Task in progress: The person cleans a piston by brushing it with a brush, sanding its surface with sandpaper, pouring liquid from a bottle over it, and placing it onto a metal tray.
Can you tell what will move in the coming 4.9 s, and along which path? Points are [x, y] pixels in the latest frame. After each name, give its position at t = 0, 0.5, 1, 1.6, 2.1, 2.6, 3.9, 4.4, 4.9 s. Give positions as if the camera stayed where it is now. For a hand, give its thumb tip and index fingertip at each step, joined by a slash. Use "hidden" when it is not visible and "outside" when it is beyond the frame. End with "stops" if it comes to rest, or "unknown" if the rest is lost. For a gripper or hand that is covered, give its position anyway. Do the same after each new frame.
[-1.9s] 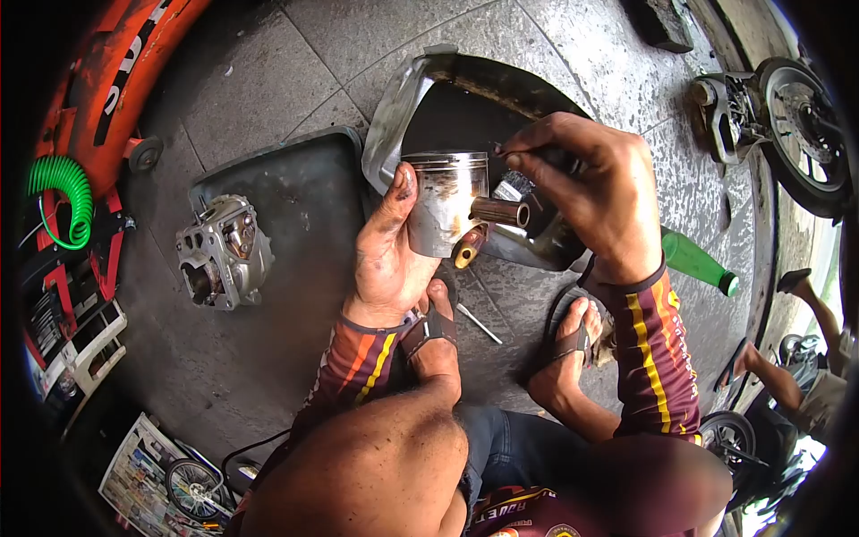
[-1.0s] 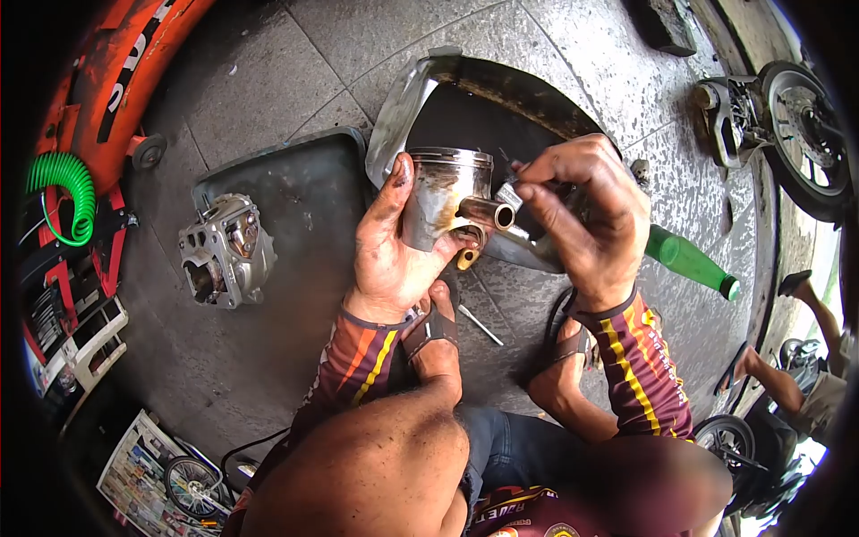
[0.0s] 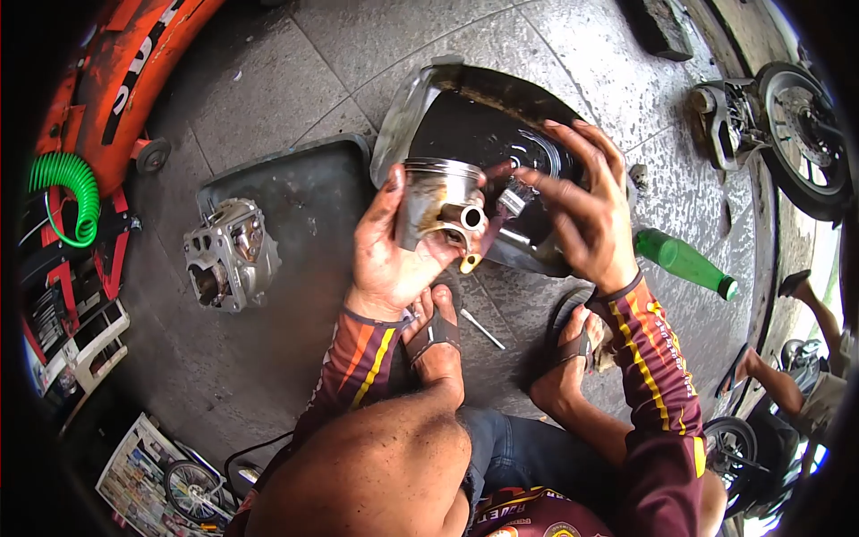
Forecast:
metal piston with wrist pin: [438, 201] [426, 190] [464, 186] [467, 162] [480, 172] [487, 179] [442, 154] [451, 156] [454, 176]
paintbrush with purple handle: [494, 226] [484, 246] [575, 156] [577, 152] [578, 117] [597, 107] [581, 170] [597, 164] [588, 170]
left hand: [378, 167]/[470, 170] [380, 165]/[450, 143] [436, 124]/[486, 140] [418, 109]/[482, 127] [468, 113]/[435, 92] [488, 142]/[441, 89] [438, 132]/[455, 128] [453, 148]/[458, 130] [428, 134]/[466, 140]
right hand: [564, 208]/[525, 173] [514, 232]/[486, 214] [553, 161]/[553, 142] [554, 153]/[553, 139] [547, 121]/[552, 107] [567, 104]/[571, 96] [556, 170]/[559, 162] [572, 166]/[571, 148] [560, 168]/[556, 153]

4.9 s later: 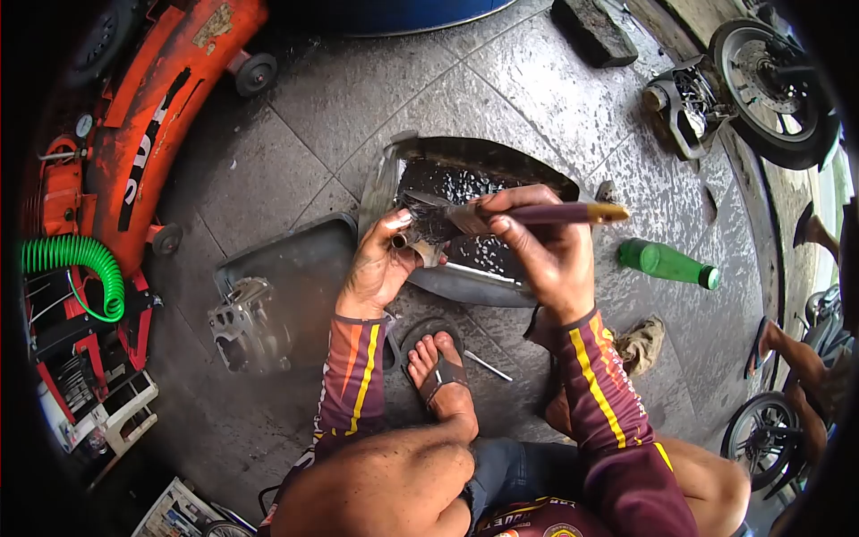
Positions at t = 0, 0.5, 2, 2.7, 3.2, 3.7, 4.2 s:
metal piston with wrist pin: [424, 239] [430, 235] [430, 226] [417, 219] [420, 223] [389, 210] [390, 225]
paintbrush with purple handle: [523, 215] [544, 201] [505, 185] [521, 182] [536, 180] [512, 246] [498, 310]
left hand: [395, 209]/[430, 205] [427, 226]/[447, 196] [453, 247]/[433, 192] [455, 247]/[421, 200] [447, 243]/[423, 191] [406, 207]/[392, 183] [332, 199]/[414, 199]
right hand: [495, 221]/[491, 208] [519, 200]/[518, 188] [487, 185]/[486, 175] [506, 180]/[505, 169] [516, 178]/[519, 169] [504, 236]/[489, 225] [471, 227]/[464, 211]

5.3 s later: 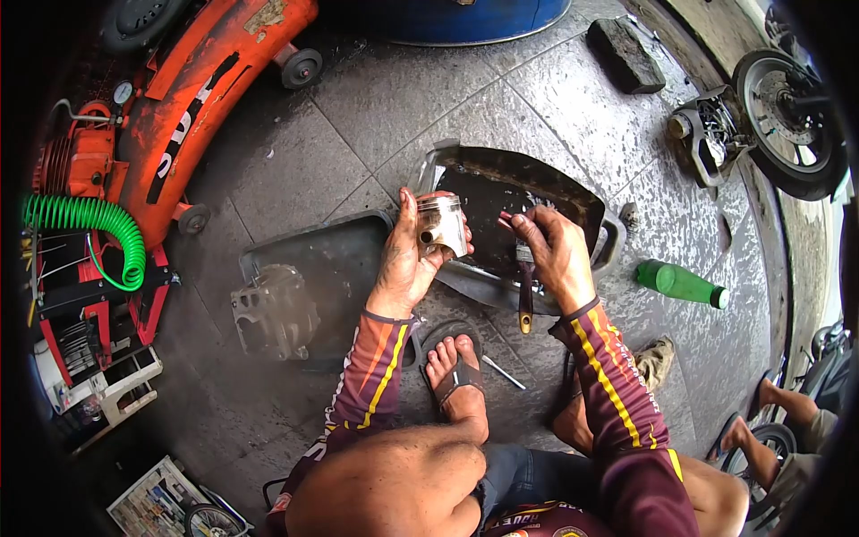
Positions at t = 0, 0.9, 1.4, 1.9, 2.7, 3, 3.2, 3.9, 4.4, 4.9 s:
metal piston with wrist pin: [442, 226] [456, 240] [463, 241] [467, 241] [464, 243] [456, 242] [463, 250] [458, 253] [458, 243] [466, 259]
folded reddish sandpaper: [507, 220] [482, 223] [490, 218] [490, 222] [491, 229] [484, 224] [483, 227] [480, 231] [489, 228] [479, 231]
left hand: [398, 194]/[451, 196] [418, 201]/[463, 207] [416, 202]/[478, 206] [421, 204]/[477, 205] [415, 203]/[472, 210] [412, 201]/[469, 209] [420, 201]/[475, 214] [411, 205]/[473, 217] [404, 202]/[458, 205] [421, 207]/[425, 179]
right hand: [516, 222]/[528, 227] [478, 230]/[487, 217] [495, 220]/[500, 216] [501, 239]/[502, 228] [500, 260]/[490, 225] [503, 261]/[485, 229] [505, 267]/[469, 234] [510, 273]/[464, 239] [516, 269]/[469, 232] [506, 268]/[456, 239]

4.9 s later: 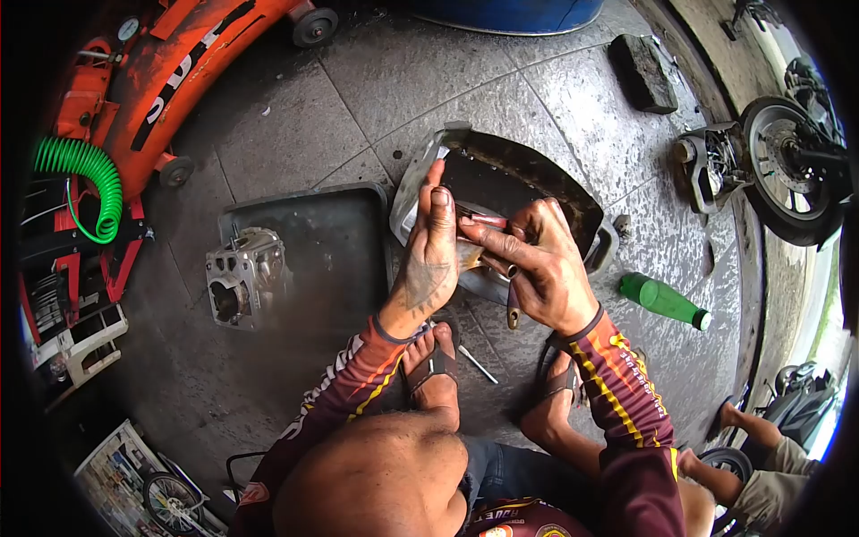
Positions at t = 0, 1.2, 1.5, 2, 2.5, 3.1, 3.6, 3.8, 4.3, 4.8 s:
metal piston with wrist pin: [468, 247] [469, 248] [466, 246] [468, 246] [472, 252] [463, 278] [466, 267] [459, 282] [478, 251] [477, 271]
folded reddish sandpaper: [487, 220] [488, 230] [487, 231] [479, 229] [487, 237] [512, 265] [481, 242] [514, 277] [510, 253] [483, 232]
left hand: [433, 186]/[435, 158] [461, 210]/[417, 159] [417, 192]/[442, 164] [411, 195]/[457, 177] [411, 195]/[467, 183] [417, 203]/[505, 214] [426, 207]/[466, 199] [396, 207]/[490, 200] [416, 192]/[485, 211] [418, 213]/[498, 238]
right hand: [510, 261]/[467, 225] [504, 267]/[471, 233] [515, 276]/[468, 235] [516, 275]/[458, 232] [519, 281]/[462, 238] [520, 292]/[469, 273] [519, 283]/[456, 241] [523, 298]/[469, 286] [526, 292]/[469, 246] [517, 281]/[463, 238]

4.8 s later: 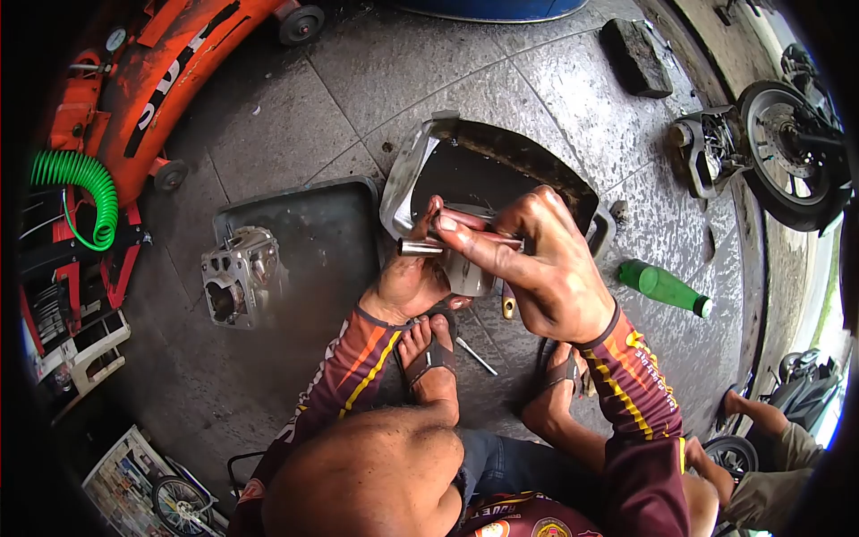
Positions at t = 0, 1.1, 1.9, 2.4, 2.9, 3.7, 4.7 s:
metal piston with wrist pin: [466, 260] [433, 250] [435, 242] [480, 248] [477, 221] [461, 195] [484, 195]
folded reddish sandpaper: [467, 220] [496, 221] [475, 199] [510, 216] [489, 189] [497, 205] [511, 195]
left hand: [404, 204]/[486, 226] [389, 196]/[476, 225] [362, 204]/[474, 199] [486, 280]/[490, 196] [474, 239]/[471, 177] [470, 217]/[451, 161] [462, 215]/[480, 165]
right hand: [506, 270]/[445, 227] [508, 253]/[472, 217] [508, 245]/[495, 178] [549, 243]/[513, 201] [524, 235]/[505, 185] [496, 218]/[499, 188] [509, 201]/[517, 198]

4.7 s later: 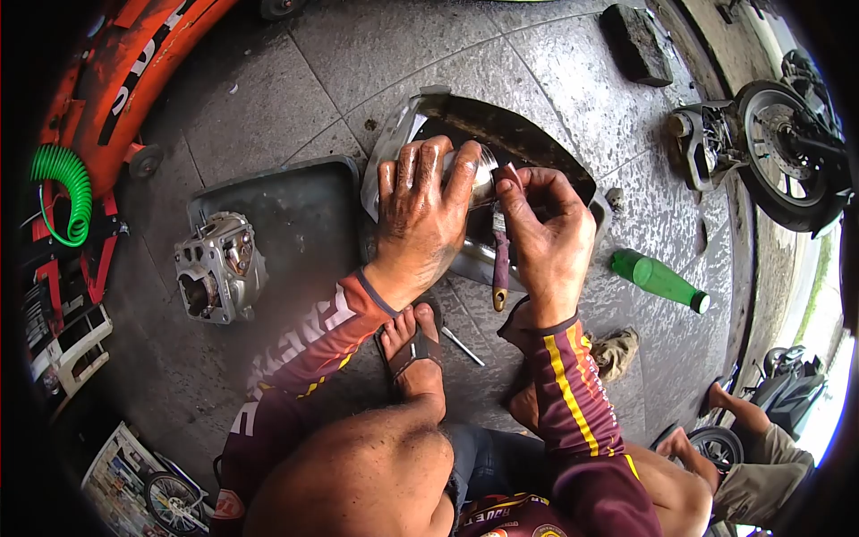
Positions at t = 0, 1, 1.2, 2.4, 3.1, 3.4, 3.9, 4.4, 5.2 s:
metal piston with wrist pin: [476, 177] [486, 193] [489, 194] [487, 204] [486, 195] [489, 212] [494, 221] [493, 222] [478, 197]
folded reddish sandpaper: [507, 179] [521, 188] [520, 197] [566, 169] [512, 165] [518, 167] [511, 159] [511, 158] [509, 201]
left hand: [451, 198]/[474, 144] [476, 206]/[489, 165] [480, 211]/[493, 170] [465, 213]/[495, 175] [481, 205]/[485, 154] [488, 227]/[485, 176] [498, 225]/[496, 185] [484, 214]/[500, 185] [478, 207]/[479, 165]
right hand: [505, 184]/[513, 182] [511, 190]/[521, 194] [511, 197]/[522, 199] [552, 177]/[560, 185] [509, 174]/[515, 176] [507, 177]/[515, 179] [505, 166]/[508, 177] [505, 167]/[512, 178] [504, 204]/[510, 213]

